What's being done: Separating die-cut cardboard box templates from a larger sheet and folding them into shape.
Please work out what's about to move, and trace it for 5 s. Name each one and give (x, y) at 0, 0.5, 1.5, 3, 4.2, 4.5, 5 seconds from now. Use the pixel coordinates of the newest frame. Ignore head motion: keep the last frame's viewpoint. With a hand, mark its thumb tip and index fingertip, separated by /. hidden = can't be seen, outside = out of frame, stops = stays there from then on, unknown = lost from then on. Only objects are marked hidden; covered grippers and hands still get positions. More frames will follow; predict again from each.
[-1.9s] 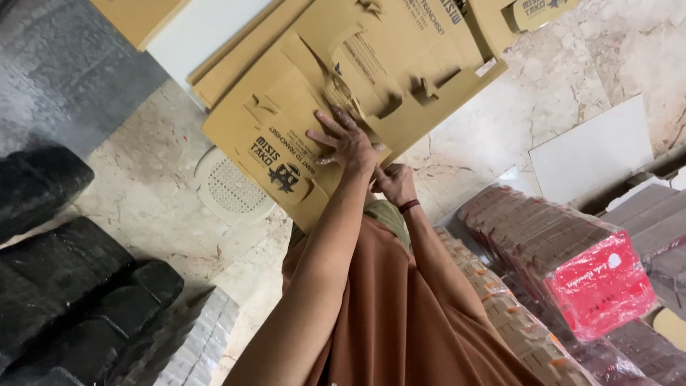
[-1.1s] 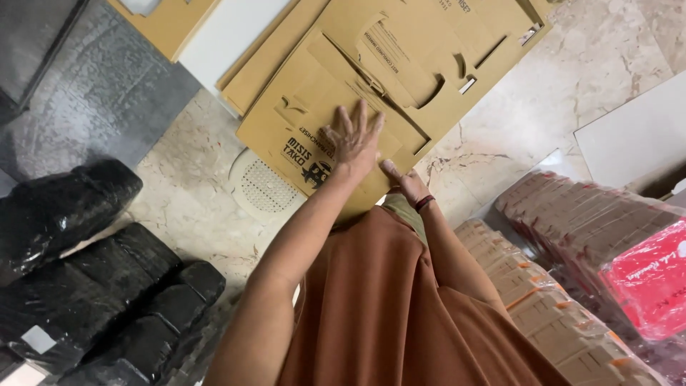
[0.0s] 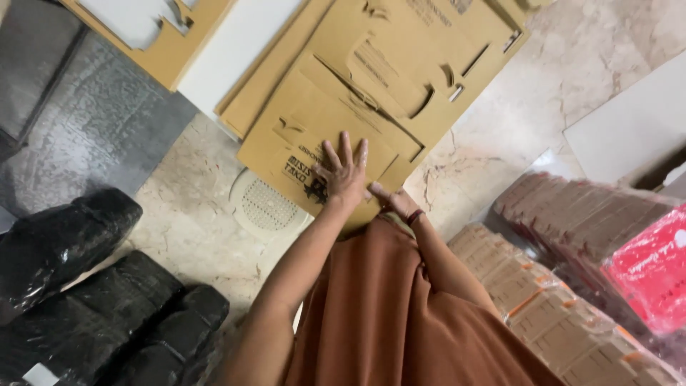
left hand: (364, 196)/(361, 142) (353, 183)/(364, 140) (331, 182)/(359, 159) (380, 223)/(361, 183) (379, 207)/(341, 182) (298, 163)/(247, 156) (292, 151)/(267, 118)
right hand: (367, 183)/(375, 199) (358, 197)/(371, 193) (383, 171)/(372, 182) (400, 185)/(406, 193) (495, 19)/(499, 1) outside outside

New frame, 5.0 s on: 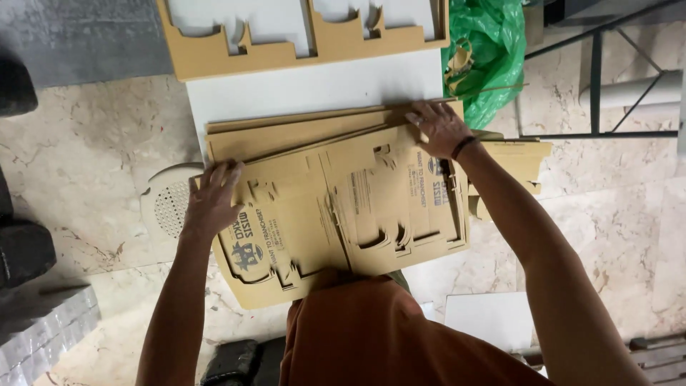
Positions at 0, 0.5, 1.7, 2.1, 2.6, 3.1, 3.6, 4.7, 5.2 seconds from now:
die-cut cardboard sheets (outer frame): (334, 209) (336, 205) (331, 207) (336, 209) (342, 213) (358, 223) (369, 218) (407, 199) (430, 211)
left hand: (242, 206)/(241, 165) (247, 206)/(217, 154) (231, 249)/(224, 249) (232, 250)/(227, 257) (212, 262)/(208, 255) (173, 249)/(168, 259) (226, 236)/(219, 217) (239, 205)/(233, 202) (192, 209)/(183, 208)
right hand: (418, 145)/(409, 117) (436, 142)/(440, 110) (444, 182)/(456, 185) (452, 193)/(459, 193) (481, 177)/(489, 175) (570, 121)/(566, 122) (544, 143)/(546, 146) (636, 112)/(642, 121) unknown

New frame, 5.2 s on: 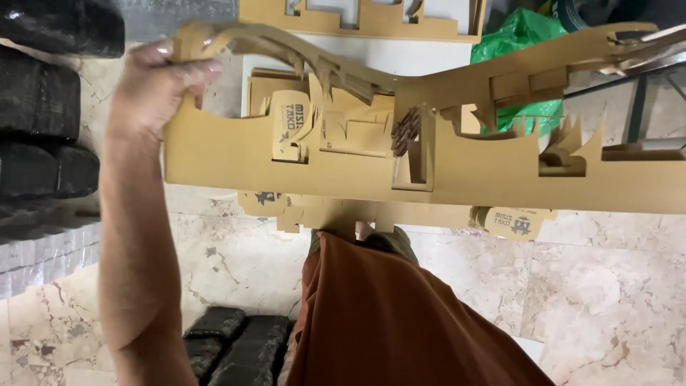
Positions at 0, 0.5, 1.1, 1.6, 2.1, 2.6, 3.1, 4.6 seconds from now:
die-cut cardboard sheets (outer frame): (413, 139) (408, 151) (423, 129) (380, 136) outside outside outside (349, 16)
left hand: (216, 74)/(210, 72) (278, 138)/(271, 120) (254, 101)/(247, 84) (233, 82)/(231, 80) outside outside (275, 36)/outside (264, 152)/(227, 135)

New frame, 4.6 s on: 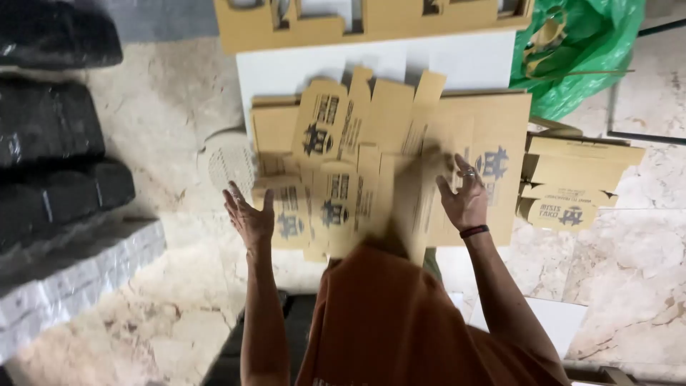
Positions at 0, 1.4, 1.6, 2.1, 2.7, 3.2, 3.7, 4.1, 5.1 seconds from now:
stack of printed cardboard box templates: (359, 182) (347, 187) (337, 199) (314, 206) (314, 204) (312, 209) (324, 216) (316, 235) (269, 181)
left hand: (274, 190)/(233, 178) (317, 179)/(310, 142) (308, 188)/(302, 174) (259, 216)/(237, 200) (268, 229)/(248, 212) (281, 207)/(252, 177) (334, 191)/(328, 165) (257, 222)/(261, 194) (225, 185)/(213, 167)
right hand: (439, 175)/(456, 156) (382, 200)/(421, 181) (394, 197)/(435, 182) (368, 202)/(385, 191) (347, 209)/(371, 190) (366, 223)/(382, 218) (374, 266)/(357, 265) (357, 265)/(356, 261) (306, 205)/(310, 200)

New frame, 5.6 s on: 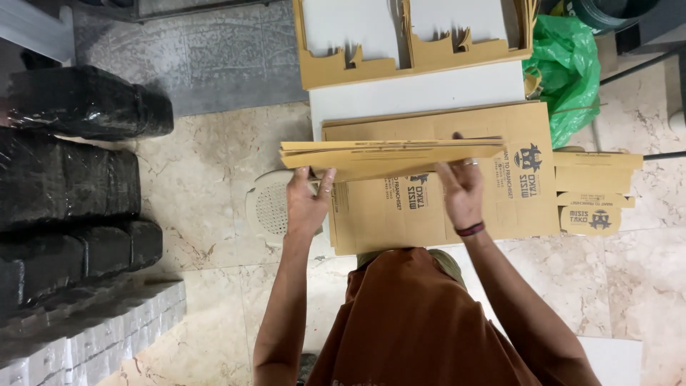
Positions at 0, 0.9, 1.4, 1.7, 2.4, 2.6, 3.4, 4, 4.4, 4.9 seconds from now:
stack of printed cardboard box templates: (391, 157) (412, 202) (417, 209) (416, 212) (411, 206) (419, 201) (416, 216) (445, 205) (446, 219) (433, 209)
left hand: (332, 174)/(318, 161) (379, 190)/(367, 172) (394, 194)/(397, 168) (401, 195)/(408, 187) (395, 174)/(400, 156) (388, 173)/(381, 144) (372, 208)/(370, 205) (385, 212)/(369, 197) stops
right hand: (434, 161)/(440, 158) (453, 191)/(457, 187) (449, 255)/(450, 267) (439, 263)/(438, 270) (438, 259)/(438, 264) (465, 246)/(478, 242) (455, 210)/(464, 200) (490, 223)/(503, 205) (514, 233)/(522, 223) (430, 209)/(431, 208)

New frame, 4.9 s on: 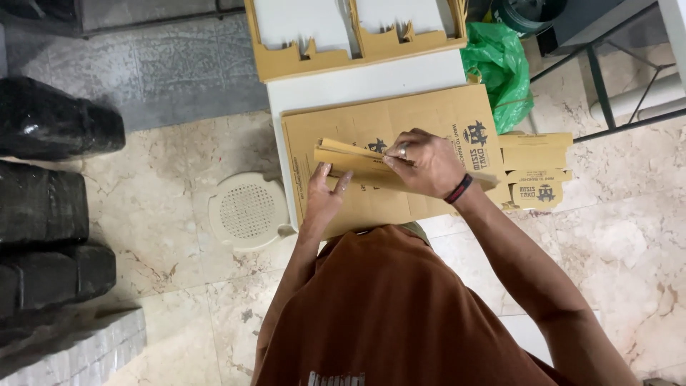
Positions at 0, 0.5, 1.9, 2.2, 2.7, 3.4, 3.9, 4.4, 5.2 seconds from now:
stack of printed cardboard box templates: (391, 168) (406, 173) (404, 175) (404, 176) (422, 171) (403, 183) (405, 182) (400, 189) (414, 184)
left hand: (350, 183)/(336, 169) (361, 179)/(350, 171) (386, 135)/(371, 113) (360, 162)/(328, 149) (359, 180)/(332, 166) (416, 155)/(406, 115) (415, 150)/(404, 114) (418, 157)/(414, 128) (411, 158)/(398, 149)
right hand: (386, 161)/(387, 159) (400, 142)/(402, 145) (454, 157)/(453, 151) (518, 142)/(515, 135) (492, 132)/(498, 134) (443, 202)/(467, 184) (455, 209)/(470, 198) (438, 236)/(453, 248) (449, 234)/(439, 233)

